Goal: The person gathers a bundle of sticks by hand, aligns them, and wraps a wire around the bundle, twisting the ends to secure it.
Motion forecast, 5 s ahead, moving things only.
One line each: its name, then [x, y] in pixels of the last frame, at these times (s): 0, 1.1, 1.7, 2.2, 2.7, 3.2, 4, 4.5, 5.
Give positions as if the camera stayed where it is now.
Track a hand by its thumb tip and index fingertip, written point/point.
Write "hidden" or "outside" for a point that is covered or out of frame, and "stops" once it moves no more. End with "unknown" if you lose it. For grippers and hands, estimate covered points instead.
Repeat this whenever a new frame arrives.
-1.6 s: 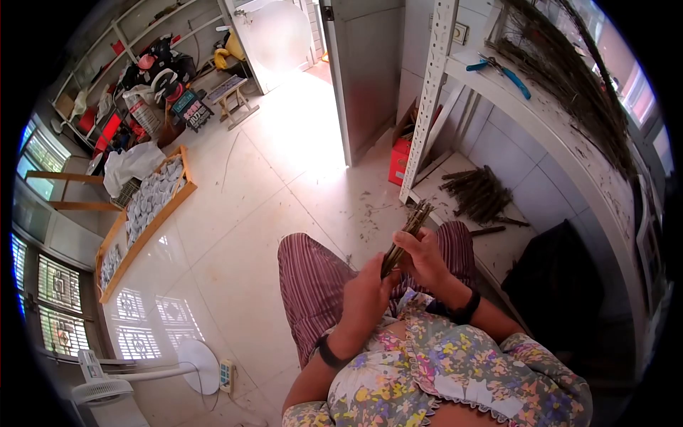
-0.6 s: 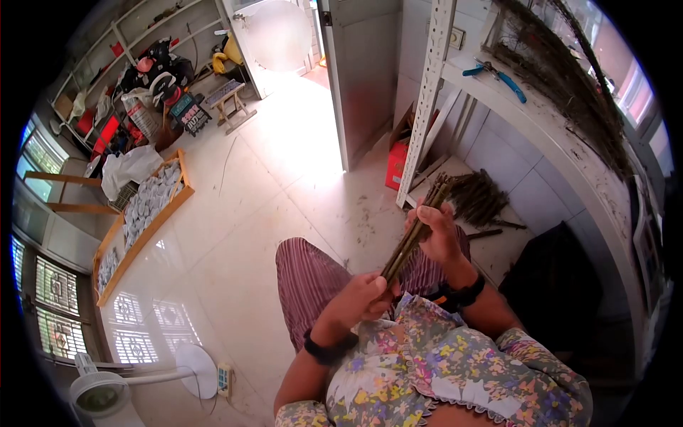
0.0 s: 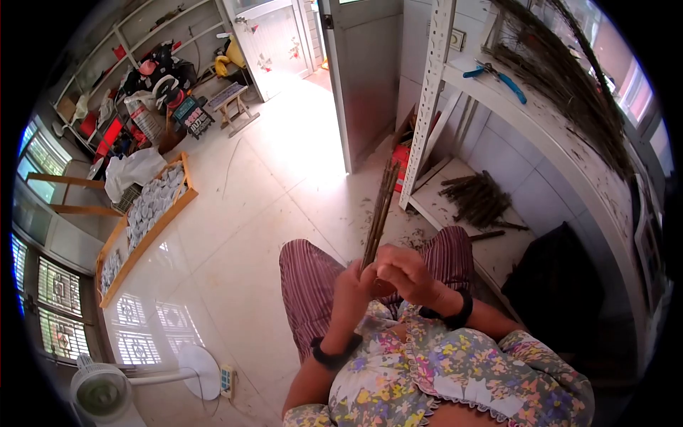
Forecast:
bundle of thin sticks: [377, 222] [385, 283] [350, 273] [340, 268] [353, 266] [373, 299] [344, 229] [365, 231] [390, 227]
left hand: [372, 264]/[370, 273] [369, 285]/[352, 295] [336, 282]/[332, 285] [347, 278]/[321, 286] [351, 274]/[332, 284] [341, 295]/[329, 310] [355, 265]/[355, 286] [356, 263]/[367, 282] [357, 262]/[377, 271]
right hand: [381, 269]/[384, 271] [413, 240]/[417, 249] [465, 251]/[476, 254] [449, 304]/[439, 317] [385, 400]/[381, 390] [447, 197]/[445, 205] [385, 261]/[385, 261] [387, 242]/[388, 252] [365, 274]/[371, 269]

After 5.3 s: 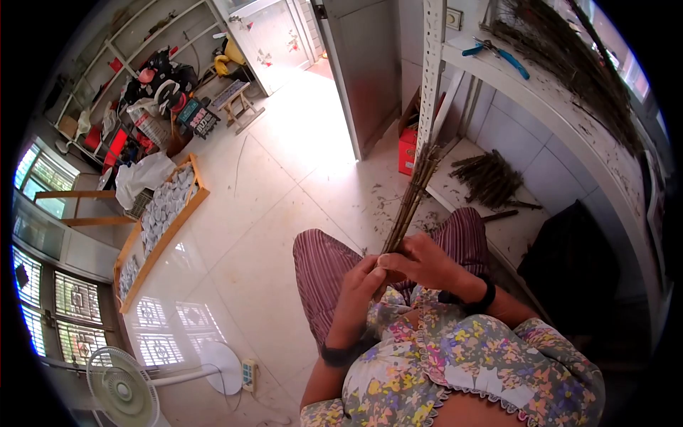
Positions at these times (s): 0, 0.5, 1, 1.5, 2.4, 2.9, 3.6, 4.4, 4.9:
bundle of thin sticks: [404, 215] [405, 215] [398, 215] [395, 214] [386, 270] [345, 288] [379, 267] [383, 269] [391, 298]
thin binding wire: [382, 262] [381, 261] [379, 256] [374, 245] [399, 259] [396, 259] [399, 254] [400, 255] [409, 265]
left hand: [380, 267]/[392, 265] [387, 268]/[385, 260] [381, 263]/[375, 256] [380, 260]/[367, 240] [386, 279]/[397, 260] [367, 291]/[373, 266] [386, 269]/[394, 263] [380, 263]/[393, 271] [407, 292]/[415, 290]
right hand: [382, 257]/[384, 258] [385, 255]/[385, 258] [382, 250]/[381, 254] [378, 244]/[372, 249] [399, 270]/[414, 281] [415, 257]/[419, 259] [399, 256]/[400, 266] [402, 261]/[413, 271] [405, 250]/[420, 255]

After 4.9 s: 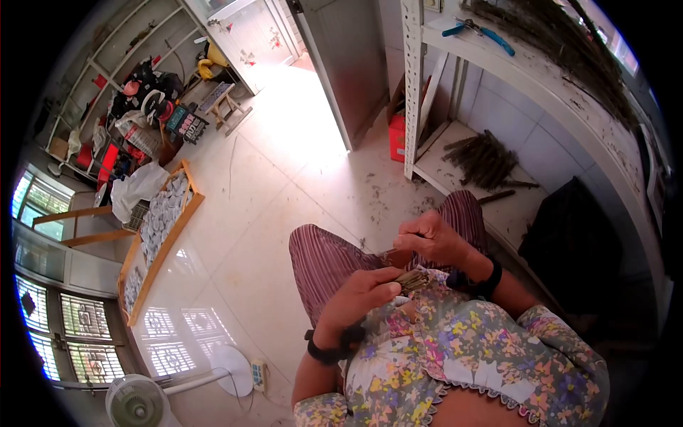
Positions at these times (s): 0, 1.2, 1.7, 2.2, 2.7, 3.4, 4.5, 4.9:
bundle of thin sticks: [384, 291] [353, 258] [352, 257] [360, 257] [381, 260] [384, 270] [386, 279] [384, 277]
thin binding wire: [401, 256] [385, 251] [384, 252] [381, 252] [402, 240] [405, 247] [407, 256] [404, 253]
left hand: [400, 285]/[409, 281] [345, 241]/[361, 261] [345, 244]/[356, 261] [359, 246]/[366, 264] [388, 253]/[389, 261] [373, 253]/[395, 269] [384, 258]/[405, 277] [383, 258]/[398, 274]
right hand: [396, 241]/[412, 245] [410, 253]/[417, 262] [452, 202]/[456, 179] [396, 259]/[400, 265] [406, 227]/[423, 243] [404, 247]/[424, 251] [405, 262]/[420, 264] [403, 253]/[424, 257]

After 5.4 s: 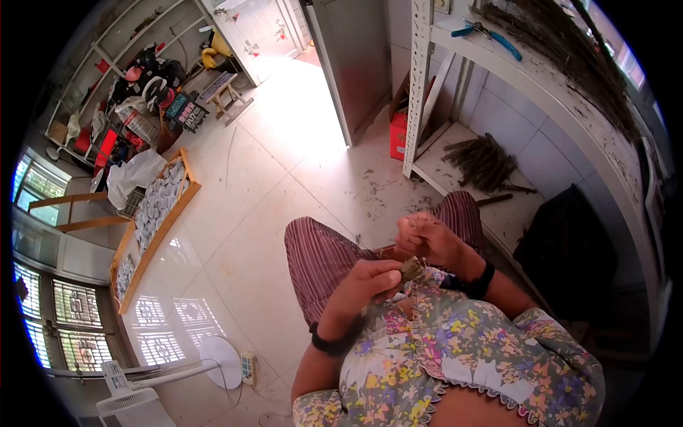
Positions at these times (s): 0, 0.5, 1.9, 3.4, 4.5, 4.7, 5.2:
bundle of thin sticks: [390, 284] [352, 280] [361, 269] stops
thin binding wire: [408, 250] [385, 261] [386, 249] [381, 255] stops
left hand: [400, 270]/[407, 284] [382, 251]/[379, 247] [359, 250]/[375, 261] [364, 255]/[368, 253] [373, 261]/[373, 253] stops
right hand: [408, 223]/[419, 241] [387, 275]/[395, 270] [396, 250]/[390, 251] [388, 260]/[385, 260] [387, 261]/[388, 266] stops

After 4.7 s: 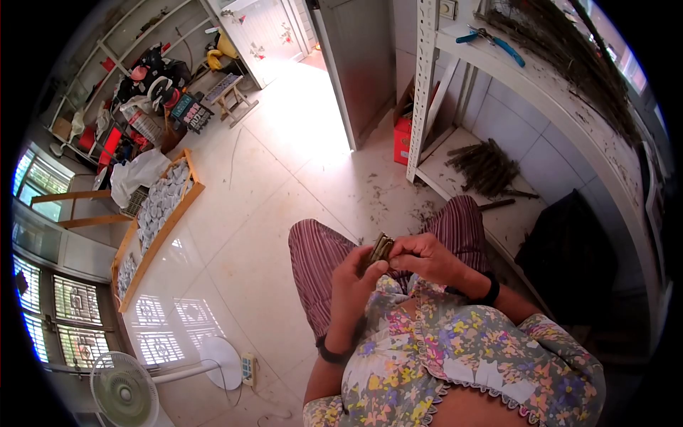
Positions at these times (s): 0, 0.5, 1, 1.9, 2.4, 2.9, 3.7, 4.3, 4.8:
bundle of thin sticks: [366, 268] [365, 269] [372, 277] [337, 293] [347, 285] [353, 270] [352, 268] [365, 268] [372, 271]
thin binding wire: [390, 258] [388, 259] [394, 254] [380, 257] [378, 258] [371, 254] [379, 249] [381, 258] [393, 255]
left hand: [383, 263]/[377, 252] [381, 265]/[374, 251] [372, 264]/[383, 259] [381, 269]/[379, 259] [366, 256]/[364, 249] [352, 251]/[360, 252] [346, 252]/[359, 258] [362, 254]/[375, 261] [371, 255]/[383, 265]
right hand: [392, 261]/[393, 266] [392, 265]/[389, 268] [394, 262]/[391, 265] [390, 264]/[391, 259] [392, 265]/[385, 259] [393, 262]/[384, 258] [391, 260]/[382, 245] [407, 251]/[410, 272] [408, 229]/[418, 247]

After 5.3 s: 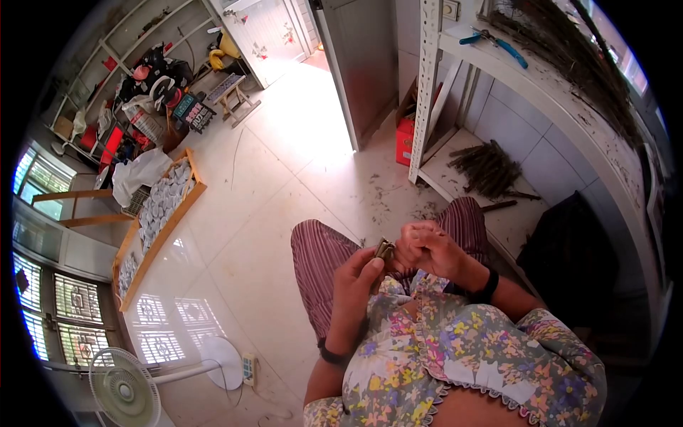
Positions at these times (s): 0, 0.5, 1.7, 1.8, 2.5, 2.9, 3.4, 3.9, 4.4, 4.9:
bundle of thin sticks: [374, 267] [334, 257] [392, 252] [390, 251] [406, 284] [403, 284] [403, 295] [394, 265] [369, 256] [353, 258]
thin binding wire: [395, 252] [376, 235] [423, 239] [424, 240] [418, 271] [417, 268] [415, 281] [410, 252] [385, 250] [385, 250]
left hand: [377, 260]/[384, 251] [320, 229]/[334, 224] [388, 249]/[390, 239] [390, 251]/[389, 237] [407, 282]/[420, 264] [402, 281]/[403, 268] [405, 290]/[409, 279] [394, 262]/[380, 262] [368, 245]/[361, 249] [350, 248]/[342, 249]
right hand: [414, 234]/[421, 252] [429, 213]/[431, 231] [480, 204]/[428, 199] [476, 205]/[429, 196] [414, 291]/[398, 242] [411, 289]/[398, 240] [409, 277]/[390, 244] [416, 256]/[409, 216] [416, 265]/[397, 249] [436, 250]/[421, 247]

